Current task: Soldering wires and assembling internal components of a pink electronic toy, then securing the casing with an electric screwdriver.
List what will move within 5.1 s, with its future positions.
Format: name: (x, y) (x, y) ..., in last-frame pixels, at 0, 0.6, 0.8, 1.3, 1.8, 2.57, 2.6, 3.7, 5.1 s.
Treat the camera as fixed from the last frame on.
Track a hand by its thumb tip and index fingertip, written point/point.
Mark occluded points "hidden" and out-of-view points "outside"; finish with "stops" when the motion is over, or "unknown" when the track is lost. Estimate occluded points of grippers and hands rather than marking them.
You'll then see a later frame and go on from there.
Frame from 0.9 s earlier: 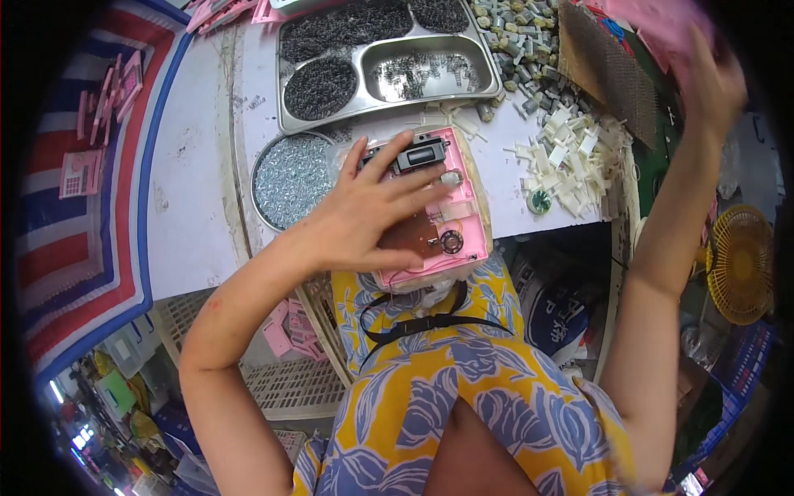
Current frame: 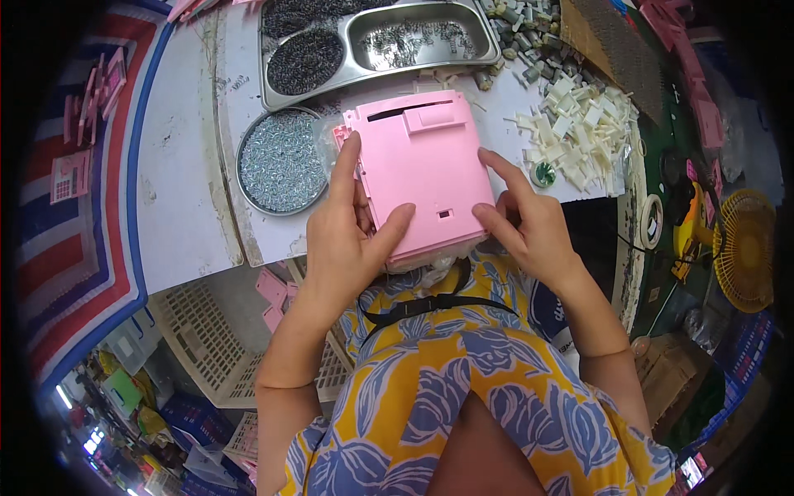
gray electric screwdriver: hidden hidden hidden hidden outside (617, 201) (624, 211) (633, 236) (609, 189)
left hand: (404, 209)/(346, 136) (380, 216)/(342, 171) (378, 224)/(351, 188) (304, 154)/(293, 156) (353, 192)/(342, 193) (414, 203)/(419, 192) (411, 200)/(420, 188) (473, 236)/(465, 226) (442, 229)/(443, 217)
right hand: (479, 214)/(486, 151) (462, 220)/(454, 155) (466, 219)/(451, 158) unknown

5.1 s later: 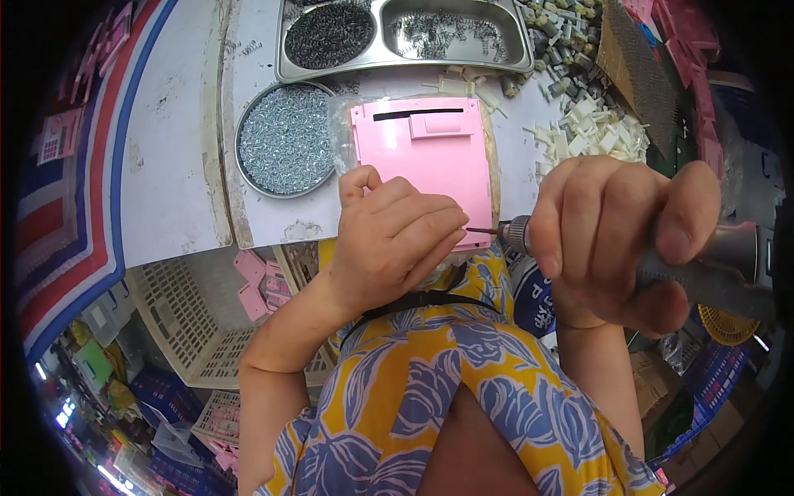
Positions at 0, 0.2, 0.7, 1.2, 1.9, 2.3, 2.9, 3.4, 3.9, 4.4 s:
gray electric screwdriver: (670, 258) (665, 254) (621, 63) (616, 33) (327, 69) (415, 9) (317, 41) (382, 84) (291, 136) (357, 290)
left hand: (451, 233)/(456, 222) (451, 240)/(452, 228) (312, 146)/(304, 137) (307, 129)/(304, 122) (375, 172)/(362, 177) (331, 160)/(313, 174) (366, 148)/(357, 145) (298, 137)/(296, 137) (364, 186)/(359, 179) (313, 217)/(312, 171)
right hand: (686, 354)/(676, 221) (649, 350)/(642, 230) (535, 46)/(543, 26) (569, 23)/outside (314, 120)/(322, 40) (325, 61)/(340, 42) (314, 87)/(285, 29) (298, 165)/(333, 110) (283, 215)/(296, 128) (289, 309)/(342, 220)

